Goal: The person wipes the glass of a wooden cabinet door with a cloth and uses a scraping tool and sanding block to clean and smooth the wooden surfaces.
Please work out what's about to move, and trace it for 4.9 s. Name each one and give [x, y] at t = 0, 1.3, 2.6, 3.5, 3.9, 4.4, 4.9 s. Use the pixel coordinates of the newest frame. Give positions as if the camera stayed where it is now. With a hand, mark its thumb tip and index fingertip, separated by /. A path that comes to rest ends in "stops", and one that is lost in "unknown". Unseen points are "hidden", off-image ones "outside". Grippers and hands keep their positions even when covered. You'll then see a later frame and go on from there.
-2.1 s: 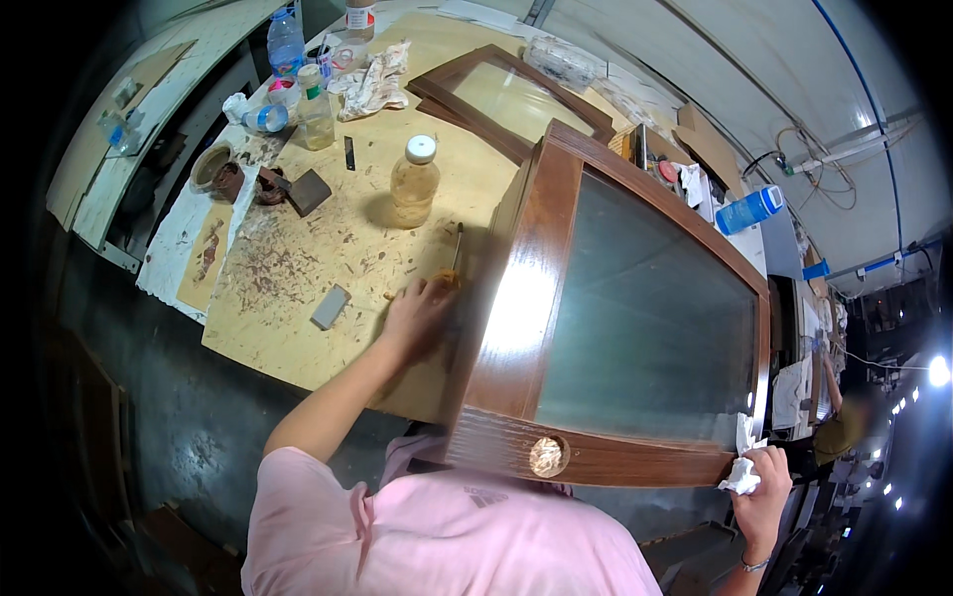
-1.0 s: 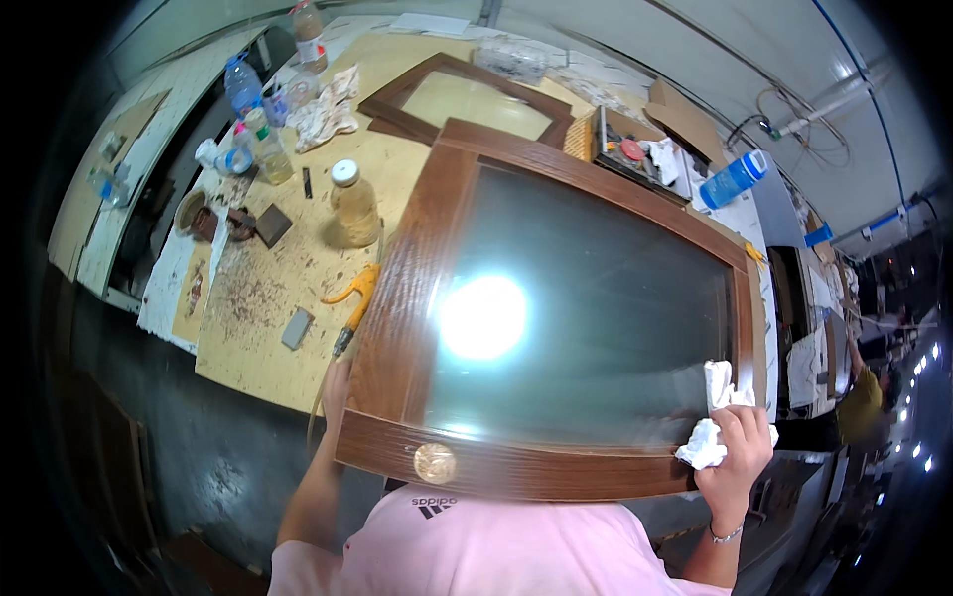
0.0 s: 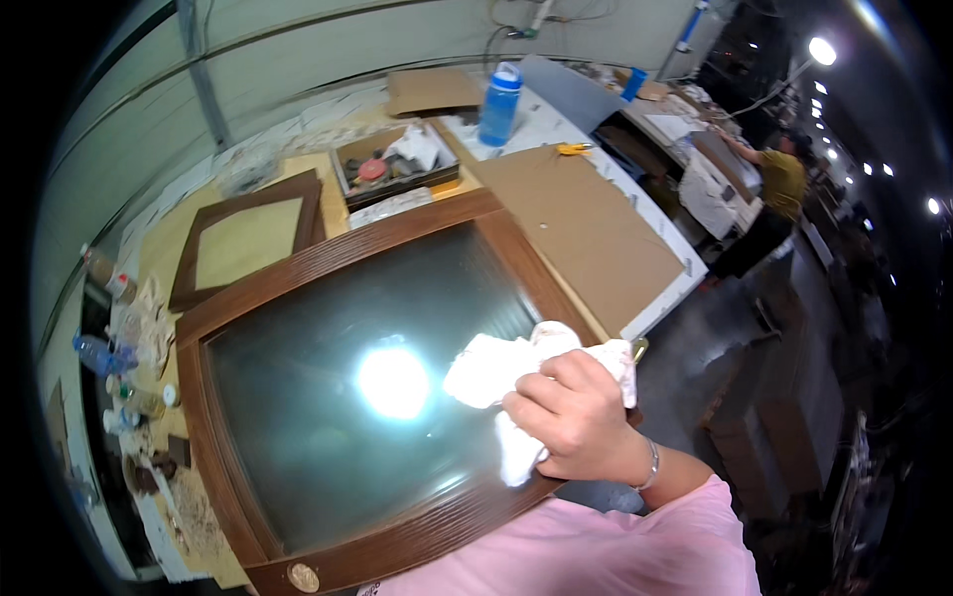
thin metal scraper blade: hidden [278, 292] [211, 425] [208, 389] [206, 386] [203, 392] [206, 350]
left hand: [237, 555]/[232, 549] [265, 302]/[268, 292] [206, 438]/[200, 429] [209, 402]/[202, 405] [206, 398]/[199, 406] [200, 403]/[196, 412] [208, 357]/[200, 356]
right hand: [539, 426]/[521, 402] [543, 431]/[523, 405] [541, 425]/[527, 401] [540, 449]/[526, 427] stops

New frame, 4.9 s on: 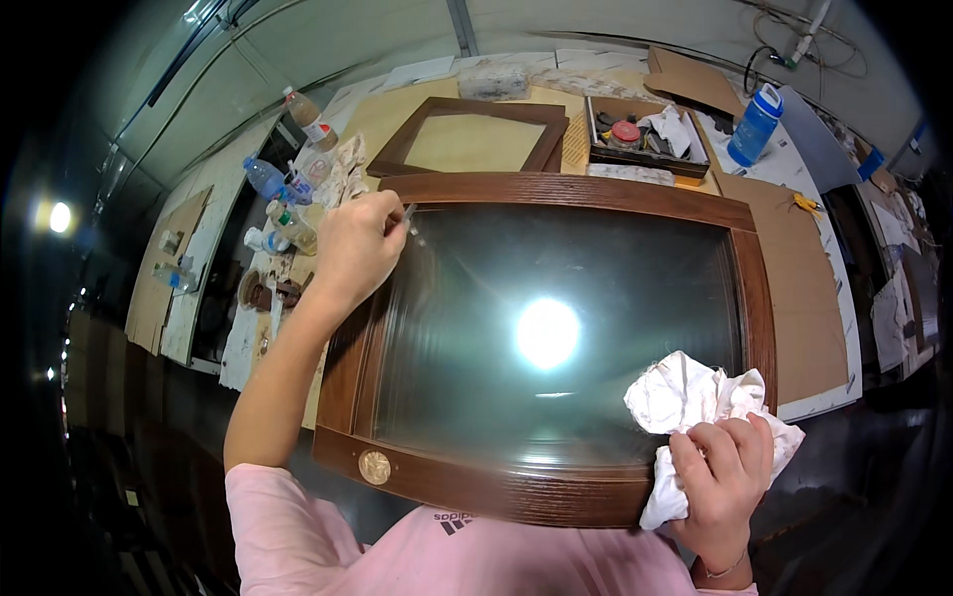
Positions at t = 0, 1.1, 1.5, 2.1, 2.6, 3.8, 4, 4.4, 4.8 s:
wooden cabinet door with glass panel: [554, 331] [587, 344] [582, 341] [627, 344] [639, 346] [595, 305] [602, 295] [597, 311] [576, 333]
white wiping cloth: [697, 414] [761, 487] [766, 485] [770, 479] [772, 482] [819, 473] [814, 433] [769, 418] [767, 407]
yellow air blow gun: hidden hidden hidden hidden hidden [400, 327] [400, 327] [409, 319] [339, 291]
thin metal scraper blade: [408, 215] [381, 314] [397, 330] [751, 437] [761, 410] [301, 357] [326, 373] [307, 379] [307, 379]
left hand: [407, 222]/[399, 217] [369, 311]/[369, 304] [388, 329]/[384, 321] [722, 423]/[737, 421] [724, 414]/[737, 416] [297, 358]/[296, 352] [319, 377]/[319, 372] [403, 350]/[397, 332] [346, 303]/[346, 284]
right hand: [681, 472]/[687, 441] [729, 495]/[769, 475] [760, 498]/[772, 485] [756, 476]/[773, 486] [753, 475]/[772, 489] [808, 471]/[816, 468] [802, 439]/[812, 433] [766, 431]/[771, 423] [757, 431]/[764, 427]

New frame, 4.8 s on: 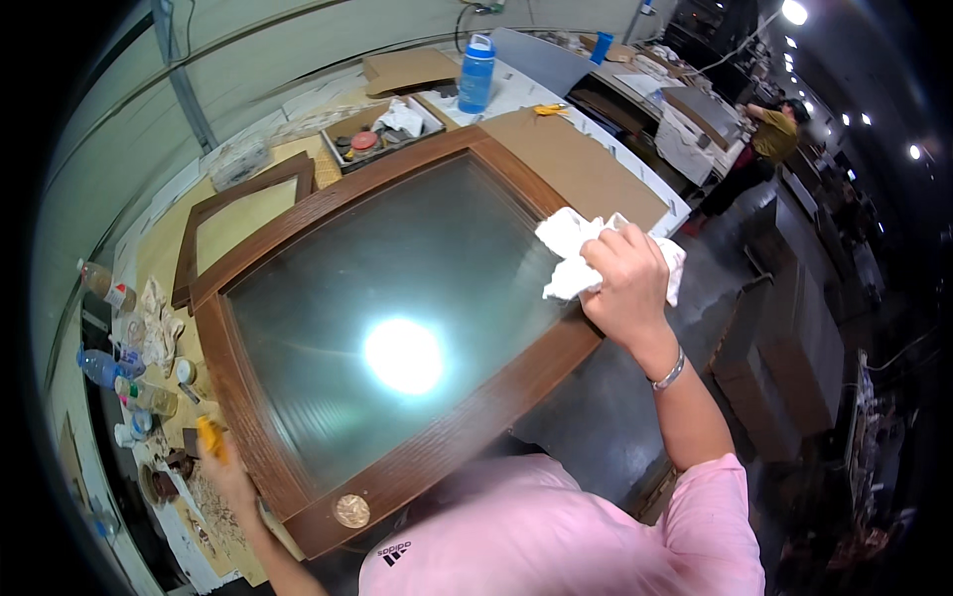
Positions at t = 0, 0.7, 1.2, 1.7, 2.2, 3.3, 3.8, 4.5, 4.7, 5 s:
wooden cabinet door with glass panel: [395, 313] [389, 287] [392, 283] [391, 292] [386, 298] [363, 303] [368, 315] [374, 321] stops
white wiping cloth: [584, 250] [587, 229] [586, 245] [585, 247] [534, 296] [535, 302] [539, 298] [528, 291] [499, 281] [353, 345]
yellow air blow gun: [209, 432] [522, 415] [475, 355] [359, 311] [278, 522] outside [275, 561] [264, 423] [250, 456] [250, 456]
left hand: [221, 440]/[210, 424] [480, 461]/[458, 402] [444, 403]/[422, 366] [350, 364]/[322, 339] [289, 546]/[253, 513] outside [298, 552]/[278, 549] [275, 426]/[260, 426] [231, 414]/[206, 382] [349, 402]/[348, 332]
right hand: [593, 272]/[594, 263] [592, 251]/[597, 236] [598, 258]/[595, 244] [599, 256]/[595, 242] [555, 352]/[549, 324] [558, 355]/[556, 332] [552, 381]/[551, 327] [554, 314]/[545, 300] [517, 283]/[505, 270] [379, 322]/[366, 269]

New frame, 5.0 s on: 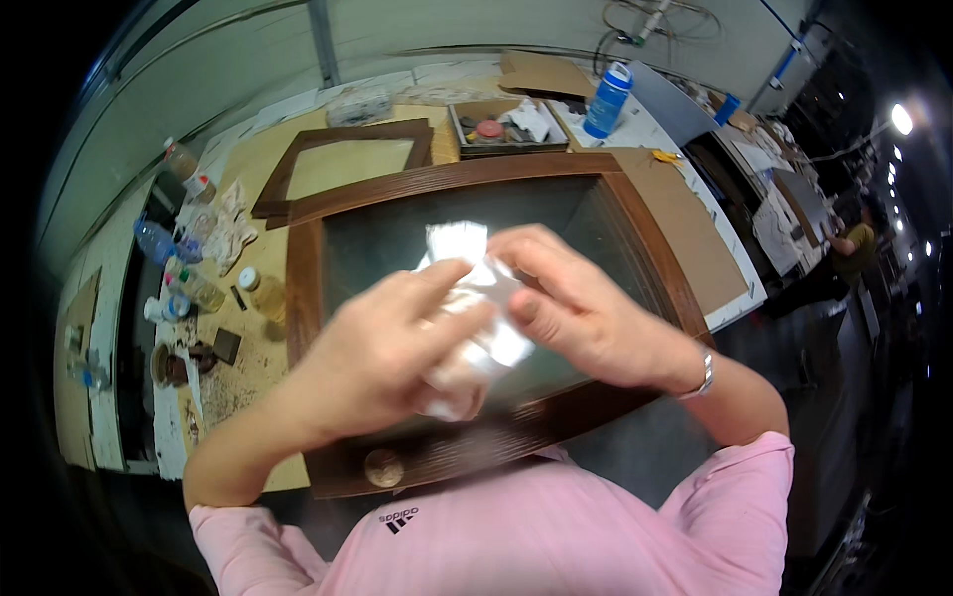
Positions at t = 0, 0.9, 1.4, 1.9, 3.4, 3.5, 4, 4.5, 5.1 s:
white wiping cloth: [469, 313] [535, 147] [446, 91] [456, 176] [570, 331] [593, 318] [605, 314] stops
thin metal scraper blade: hidden hidden hidden hidden hidden [206, 417] [544, 185] [553, 174] [558, 175]
left hand: [439, 361]/[470, 300] [512, 158]/[527, 154] [489, 120]/[506, 107] [473, 224]/[483, 213] [253, 454]/[248, 456] [217, 431]/[212, 430] [515, 194]/[529, 184] [521, 185]/[532, 176] [519, 186]/[533, 180]
right hand: [509, 301]/[502, 251] [631, 251]/[647, 254] [632, 248]/[648, 253] [631, 250]/[647, 253] [616, 350]/[582, 305] [629, 347]/[605, 299] [584, 381]/[608, 329] stops

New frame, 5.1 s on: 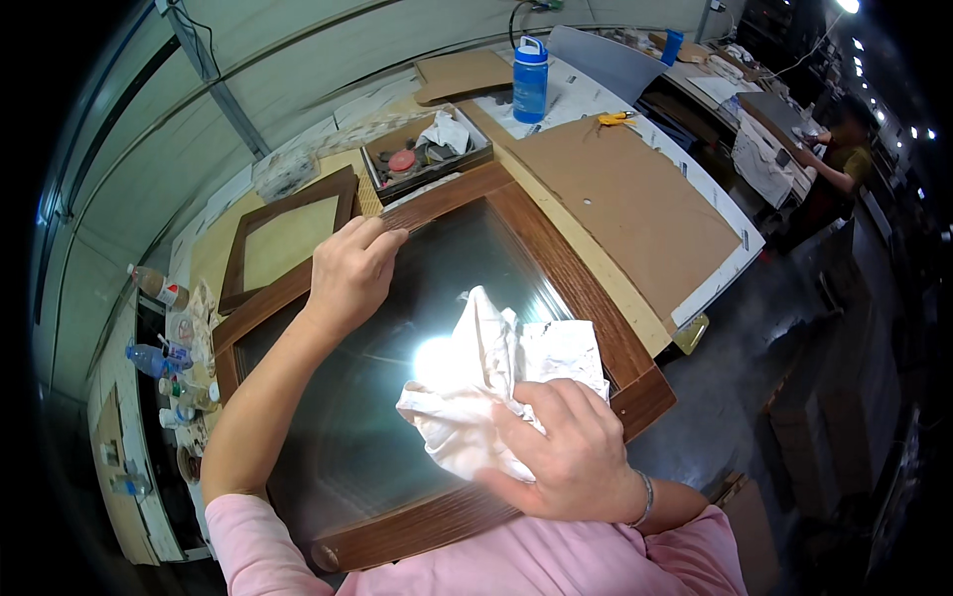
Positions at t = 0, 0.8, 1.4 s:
left hand: [391, 247]/[401, 237] [392, 248]/[400, 239] [367, 260]/[375, 239]

